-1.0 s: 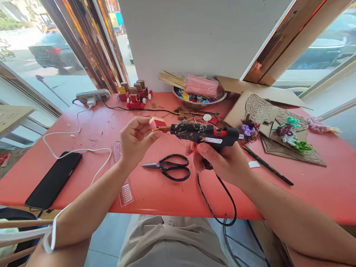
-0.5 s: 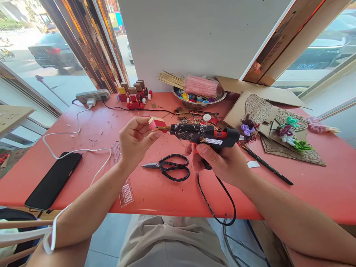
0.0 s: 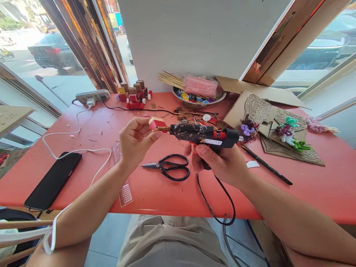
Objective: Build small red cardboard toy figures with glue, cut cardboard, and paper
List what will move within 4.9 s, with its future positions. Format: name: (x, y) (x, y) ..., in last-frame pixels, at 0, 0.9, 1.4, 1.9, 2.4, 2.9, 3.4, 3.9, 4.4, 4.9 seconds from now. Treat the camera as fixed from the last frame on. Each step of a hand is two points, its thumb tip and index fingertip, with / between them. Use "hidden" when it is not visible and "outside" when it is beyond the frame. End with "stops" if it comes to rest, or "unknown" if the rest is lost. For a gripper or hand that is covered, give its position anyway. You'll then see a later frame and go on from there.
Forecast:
black hot glue gun: (204, 136) (205, 136) (206, 136) (204, 140) (195, 152) (182, 160) (179, 165) (187, 169) stops
small red and tan cardboard box: (157, 124) (154, 122) (152, 122) (152, 121) (152, 122) (148, 119) (160, 130) (184, 158) (183, 161) (184, 162)
left hand: (170, 134)/(152, 123) (162, 128)/(147, 122) (163, 129)/(146, 121) (164, 129)/(145, 121) (159, 126)/(144, 121) (152, 120)/(144, 119) (157, 126)/(159, 129) (186, 157)/(181, 159) (191, 160)/(178, 164) (191, 159)/(179, 168)
right hand: (186, 145)/(195, 156) (191, 143)/(197, 157) (187, 143)/(194, 155) (187, 147)/(192, 154) (199, 150)/(187, 149) (189, 150)/(184, 154) (186, 169)/(178, 160) (181, 165)/(178, 151) (180, 169)/(176, 155) (181, 172)/(178, 162)

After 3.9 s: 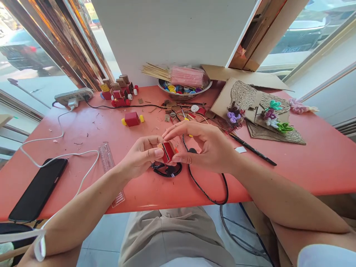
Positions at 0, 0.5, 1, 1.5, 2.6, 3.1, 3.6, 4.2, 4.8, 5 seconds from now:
small red and tan cardboard box: (167, 151) (168, 154) (169, 155) (168, 150) (170, 149) (169, 147) (169, 148) (167, 145) (154, 133) (153, 133)
left hand: (167, 150)/(167, 153) (171, 153)/(164, 158) (173, 153)/(166, 162) (170, 147)/(175, 150) (171, 145)/(169, 150) (171, 141)/(171, 150) (170, 142)/(170, 152) (168, 139)/(171, 147) (151, 124)/(156, 131) (150, 126)/(156, 132)
right hand: (165, 159)/(161, 145) (166, 164)/(160, 150) (167, 166)/(163, 157) (165, 157)/(161, 150) (166, 155)/(162, 149) (165, 153)/(161, 144) (165, 156)/(161, 144) (163, 155)/(155, 138) (178, 122)/(177, 121) (174, 126)/(176, 129)

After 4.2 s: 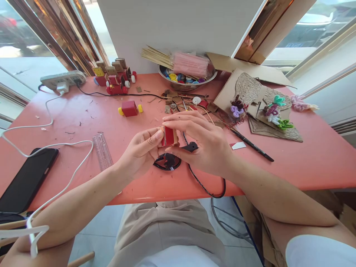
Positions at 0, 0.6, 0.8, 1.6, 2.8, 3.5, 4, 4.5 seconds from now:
black hot glue gun: (172, 156) (172, 156) (172, 156) (172, 156) (178, 147) (196, 122) (194, 125) (193, 128)
small red and tan cardboard box: (169, 136) (155, 123) (154, 123) (166, 133) (148, 119) stops
left hand: (172, 130)/(173, 140) (152, 113)/(157, 121) (151, 115)/(156, 122) (177, 143)/(165, 127) (153, 123)/(147, 113) (148, 123)/(148, 113) stops
right hand: (164, 148)/(155, 129) (182, 112)/(180, 112) (177, 116)/(179, 120) (168, 145)/(162, 136) (185, 144)/(179, 149) (176, 133)/(191, 139) (175, 138)/(189, 142) (175, 140)/(189, 142)

